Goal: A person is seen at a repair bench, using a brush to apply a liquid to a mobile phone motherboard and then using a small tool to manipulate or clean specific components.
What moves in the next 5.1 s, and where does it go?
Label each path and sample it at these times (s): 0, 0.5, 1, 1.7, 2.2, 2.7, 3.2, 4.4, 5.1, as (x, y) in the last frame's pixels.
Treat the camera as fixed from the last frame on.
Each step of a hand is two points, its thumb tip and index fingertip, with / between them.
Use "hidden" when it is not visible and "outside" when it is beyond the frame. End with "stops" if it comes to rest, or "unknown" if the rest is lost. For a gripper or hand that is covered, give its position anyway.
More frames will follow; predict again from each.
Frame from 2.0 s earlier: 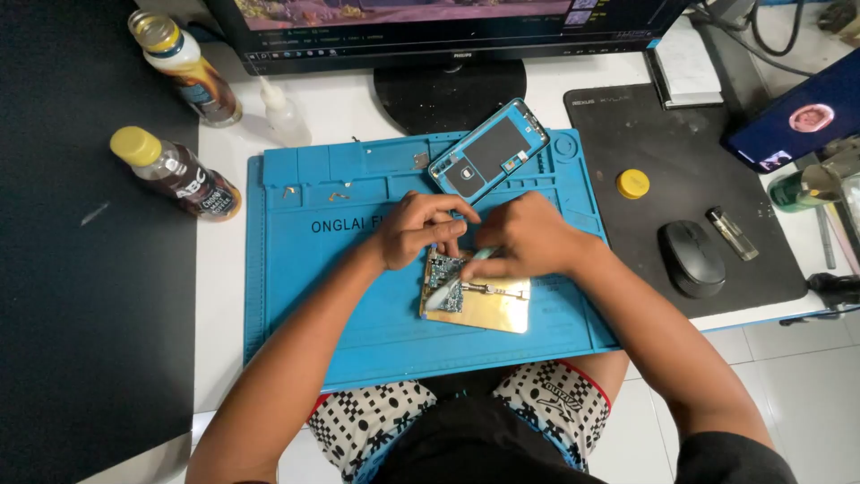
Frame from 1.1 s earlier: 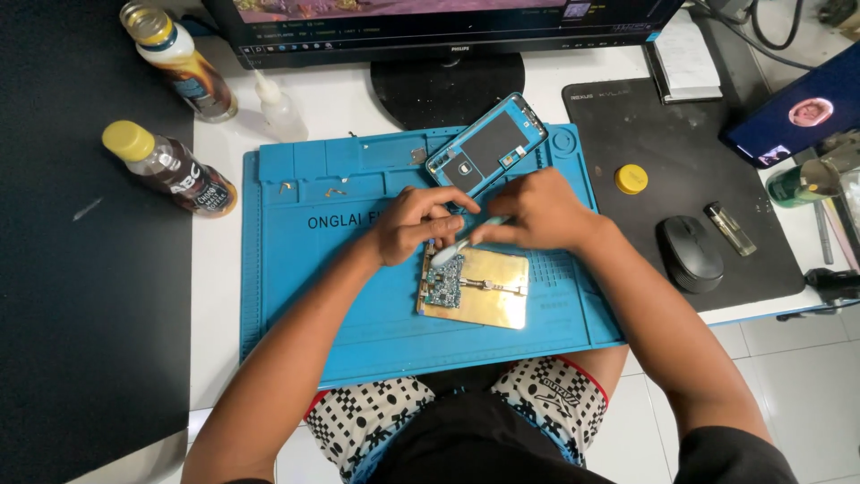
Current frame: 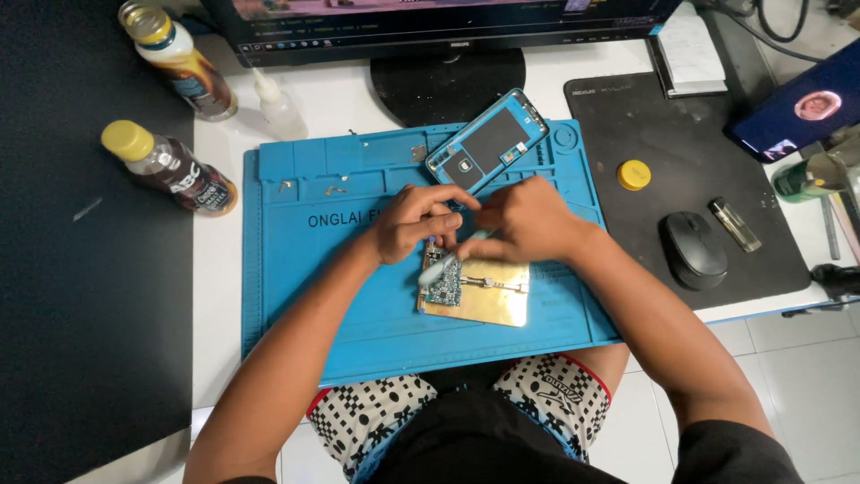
pale green toothbrush with white head: (458, 254) (472, 226) (461, 259) (466, 252) (471, 239) (455, 264) (471, 235) (455, 265) (457, 269)
right hand: (456, 257)/(495, 236) (472, 231)/(507, 217) (458, 260)/(488, 247) (461, 254)/(495, 247) (469, 245)/(503, 231) (457, 264)/(490, 248) (474, 238)/(505, 226) (456, 266)/(493, 250) (459, 270)/(489, 254)

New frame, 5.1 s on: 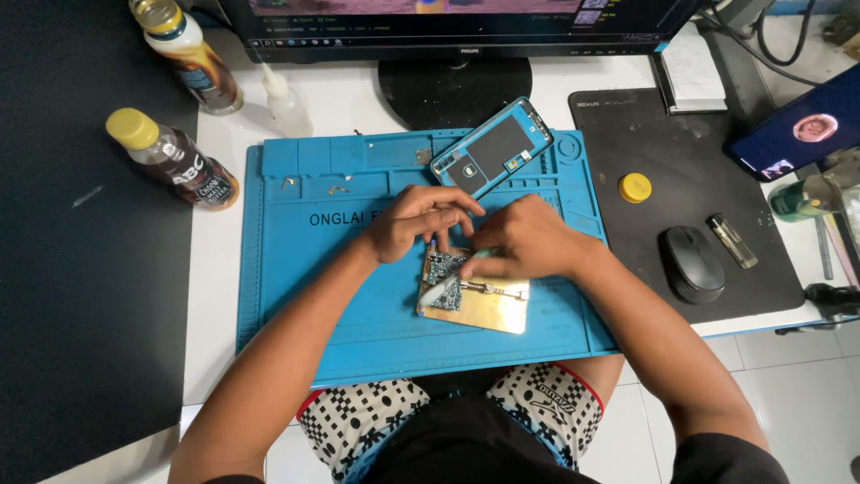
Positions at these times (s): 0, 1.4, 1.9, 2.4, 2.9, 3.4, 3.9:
pale green toothbrush with white head: (457, 274) (460, 272) (474, 242) (459, 269) (467, 248) (497, 218) (419, 293)
left hand: (455, 216)/(484, 217) (456, 217)/(481, 220) (456, 219)/(480, 223) (465, 223)/(480, 228) (460, 219)/(473, 222) (447, 204)/(449, 190) (463, 331)/(445, 294)
right hand: (459, 276)/(489, 260) (460, 273)/(497, 258) (476, 243)/(509, 232) (462, 270)/(499, 254) (472, 247)/(508, 238) (500, 219)/(529, 218) (464, 338)/(448, 288)

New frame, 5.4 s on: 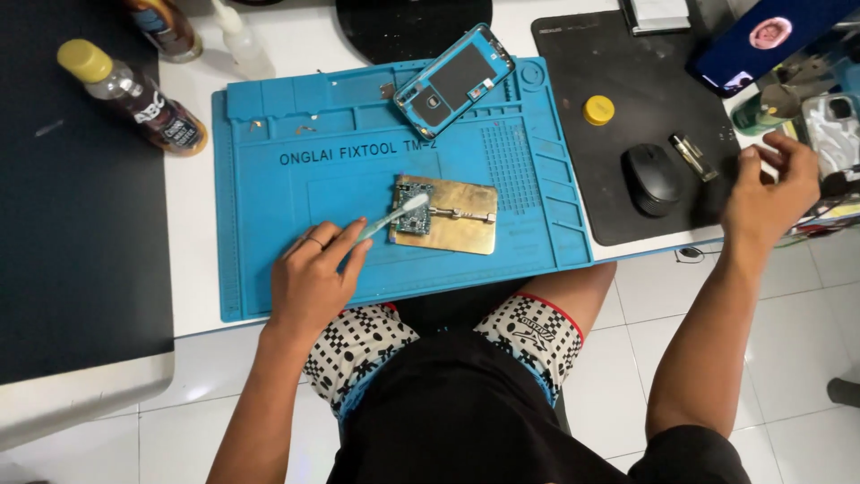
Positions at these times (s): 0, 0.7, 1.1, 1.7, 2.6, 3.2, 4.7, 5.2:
pale green toothbrush with white head: (380, 223) (384, 229) (383, 229) (381, 229) (387, 233) (387, 233) (455, 126) (434, 184)
left hand: (367, 242)/(365, 220) (370, 246)/(367, 223) (367, 245)/(366, 223) (365, 245)/(364, 224) (370, 248)/(369, 227) (368, 251)/(367, 229) (391, 144)/(425, 142) (395, 132)/(433, 151)
right hand: (754, 151)/(767, 137) (766, 106)/(774, 108) (780, 109)/(789, 113) (794, 99)/(804, 89) (787, 95)/(784, 80) (625, 120)/(606, 122) (452, 94)/(472, 130) (419, 162)/(455, 176)

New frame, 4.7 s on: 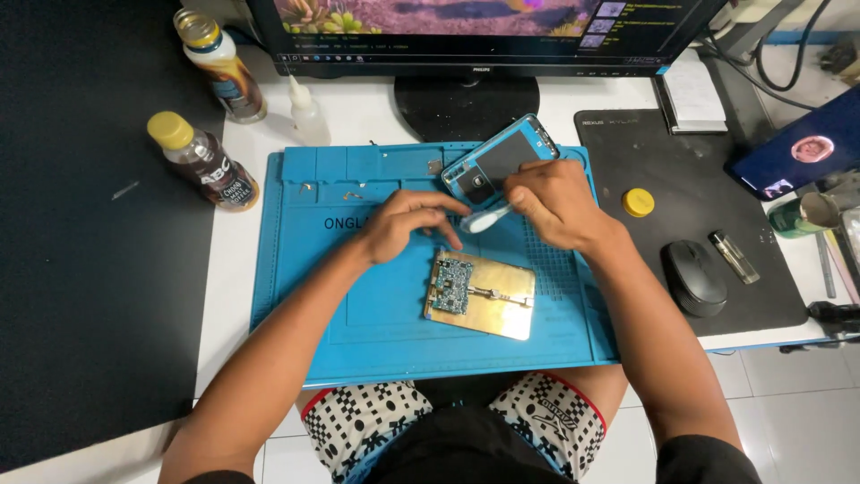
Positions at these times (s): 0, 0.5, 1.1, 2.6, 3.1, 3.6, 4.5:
pale green toothbrush with white head: (508, 208) (477, 258) (477, 250) (488, 257) (486, 267) stops
left hand: (441, 216)/(473, 216) (450, 209)/(481, 227) (449, 209)/(480, 220) (451, 213)/(486, 208) (456, 214)/(487, 216) (454, 214)/(487, 220) (457, 219)/(485, 230)
right hand: (511, 181)/(523, 212) (466, 236)/(499, 251) (468, 232)/(505, 244) (477, 236)/(516, 246) (474, 252)/(514, 259) (480, 242)/(518, 251) (478, 244)/(517, 255)

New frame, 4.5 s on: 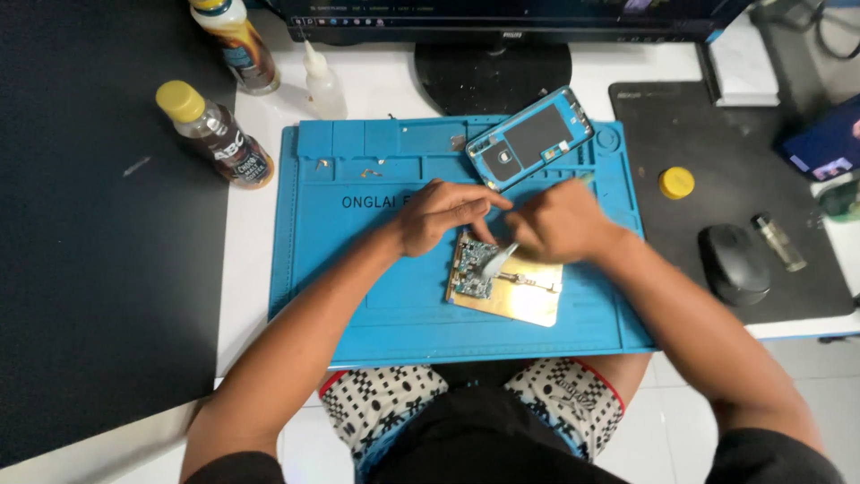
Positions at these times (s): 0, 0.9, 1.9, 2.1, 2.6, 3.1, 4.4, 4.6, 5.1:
pale green toothbrush with white head: (515, 247) (510, 264) (504, 270) (523, 239) (507, 271) (524, 236) (515, 229) (503, 258) (501, 246)
left hand: (485, 201)/(513, 212) (490, 205)/(516, 203) (492, 217)/(518, 197) (495, 218)/(521, 199) (494, 211)/(519, 199) (490, 209)/(518, 199) (493, 206)/(512, 204) (495, 208)/(514, 207) (489, 201)/(513, 200)
right hand: (504, 227)/(545, 237) (494, 240)/(532, 249) (493, 245)/(519, 248) (517, 215)/(547, 226) (496, 246)/(520, 253) (516, 211)/(549, 225) (512, 204)/(540, 220) (492, 235)/(523, 243) (497, 223)/(528, 234)

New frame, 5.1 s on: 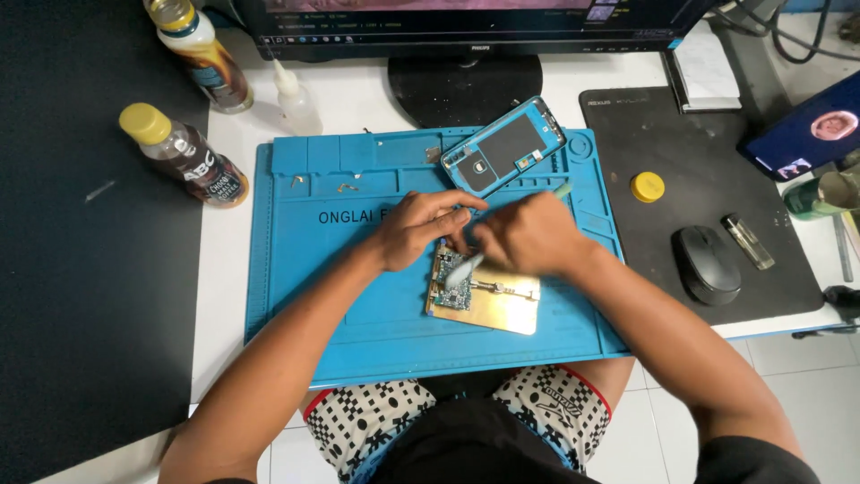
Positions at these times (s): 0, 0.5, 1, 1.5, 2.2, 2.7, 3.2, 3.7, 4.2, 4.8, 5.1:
pale green toothbrush with white head: (480, 257) (479, 246) (477, 247) (483, 228) (486, 255) (493, 232) (485, 271) (487, 230) (481, 260) (493, 229) (492, 232)
left hand: (465, 213)/(490, 211) (464, 213)/(489, 209) (468, 211)/(492, 207) (475, 244)/(474, 243) (472, 224)/(483, 235) (468, 216)/(484, 215) stops
right hand: (475, 234)/(506, 244) (473, 221)/(501, 230) (468, 229)/(495, 235) (483, 214)/(508, 217) (486, 228)/(522, 238) (495, 204)/(529, 219) (473, 244)/(511, 259) (490, 205)/(525, 223) (478, 230)/(522, 245) (494, 203)/(531, 223) (494, 207)/(529, 223)

